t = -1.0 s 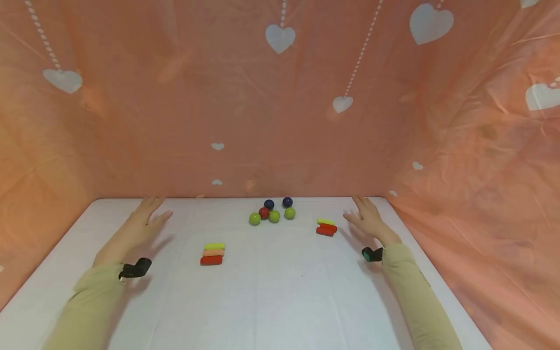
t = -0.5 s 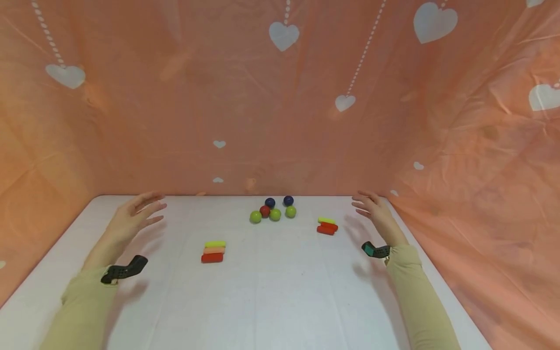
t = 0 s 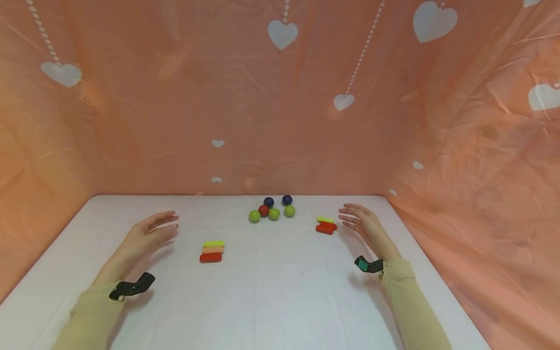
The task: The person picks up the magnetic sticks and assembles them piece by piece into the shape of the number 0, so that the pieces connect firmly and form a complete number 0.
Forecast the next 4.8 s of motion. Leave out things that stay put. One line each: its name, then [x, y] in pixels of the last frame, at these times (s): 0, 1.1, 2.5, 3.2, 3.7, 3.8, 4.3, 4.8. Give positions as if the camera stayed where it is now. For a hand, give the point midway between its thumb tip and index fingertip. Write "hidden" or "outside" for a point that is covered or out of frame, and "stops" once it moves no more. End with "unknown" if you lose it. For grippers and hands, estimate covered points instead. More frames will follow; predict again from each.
yellow-green magnetic stick: [214, 243] [214, 243] [215, 243] [213, 241] [210, 241] [209, 240] [212, 230] [237, 226]
green magnetic ball: [274, 214] [274, 214] [274, 214] [274, 214] [274, 221] [275, 221] [280, 223] [284, 227]
left hand: [169, 222] [209, 240] [210, 241] [208, 240] [205, 240] [204, 239] [208, 232] [233, 226]
right hand: [344, 207] [306, 210] [271, 211] [268, 213] [268, 220] [269, 221] [274, 223] [278, 228]

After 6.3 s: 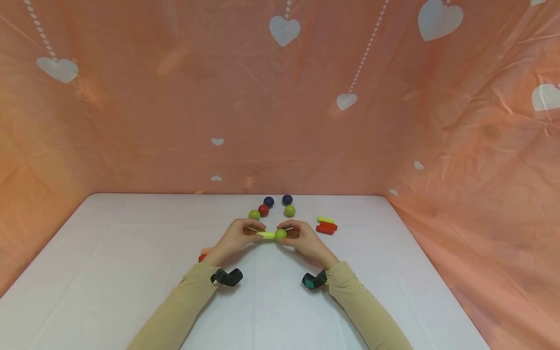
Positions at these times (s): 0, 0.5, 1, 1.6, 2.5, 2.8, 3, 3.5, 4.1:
green magnetic ball: [255, 215] [255, 215] [255, 216] [255, 217] [253, 227] [254, 231] stops
left hand: [260, 233] [248, 219] [252, 213] [256, 215] [252, 225] stops

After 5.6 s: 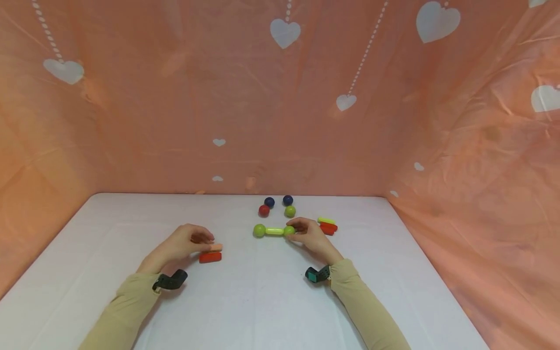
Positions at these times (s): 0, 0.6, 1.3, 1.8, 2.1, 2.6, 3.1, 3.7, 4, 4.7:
peach magnetic stick: [213, 247] [212, 244] [239, 239] [254, 243] [256, 244] stops
left hand: [210, 245] [209, 244] [235, 238] [250, 245] [253, 245] [254, 242] [255, 241] [254, 242] [253, 243] [248, 233]

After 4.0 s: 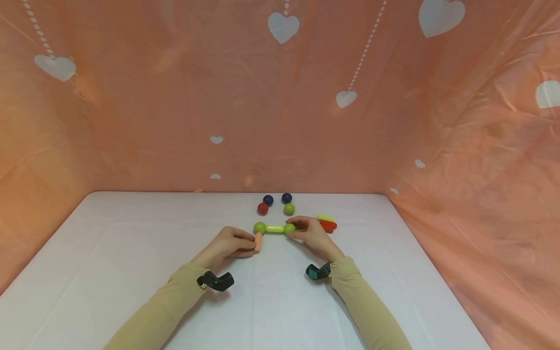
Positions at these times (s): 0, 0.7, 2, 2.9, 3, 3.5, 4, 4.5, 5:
red magnetic ball: [263, 208] [263, 208] [262, 210] [250, 217] [248, 222] [251, 249] [252, 252] stops
left hand: [252, 242] [247, 232] [262, 208] [248, 215] [246, 219] [249, 246] [250, 251] stops
right hand: [283, 229] [284, 230] [284, 229] [284, 230] [284, 230] [284, 229] [284, 229] [284, 224] [262, 229]

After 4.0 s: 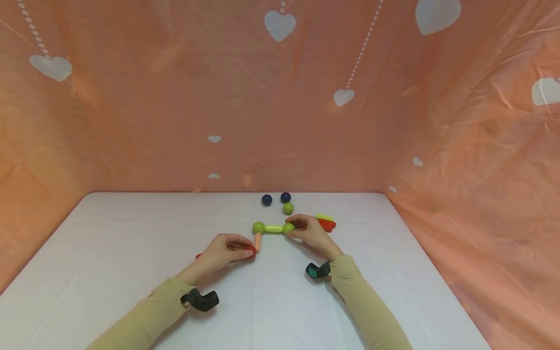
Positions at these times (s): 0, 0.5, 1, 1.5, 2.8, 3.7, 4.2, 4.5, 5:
right hand: [282, 228] [282, 223] [260, 228] [254, 237] [249, 237] [250, 238] [270, 224] [277, 225] [279, 227]

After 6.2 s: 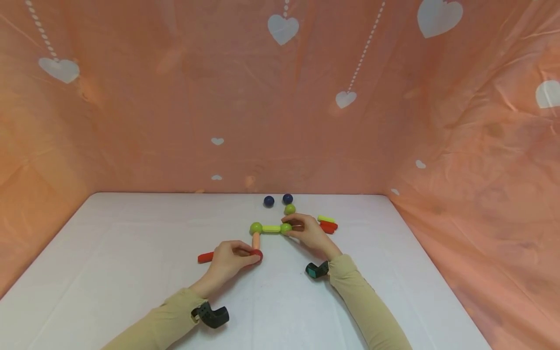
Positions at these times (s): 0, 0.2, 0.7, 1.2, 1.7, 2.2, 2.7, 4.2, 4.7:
red magnetic stick: [207, 258] [207, 258] [207, 258] [207, 258] [211, 256] [234, 265] [251, 277] [256, 269] [256, 271]
left hand: [253, 254] [252, 253] [236, 244] [212, 249] [213, 258] [233, 263] [250, 272] [252, 266] [254, 268]

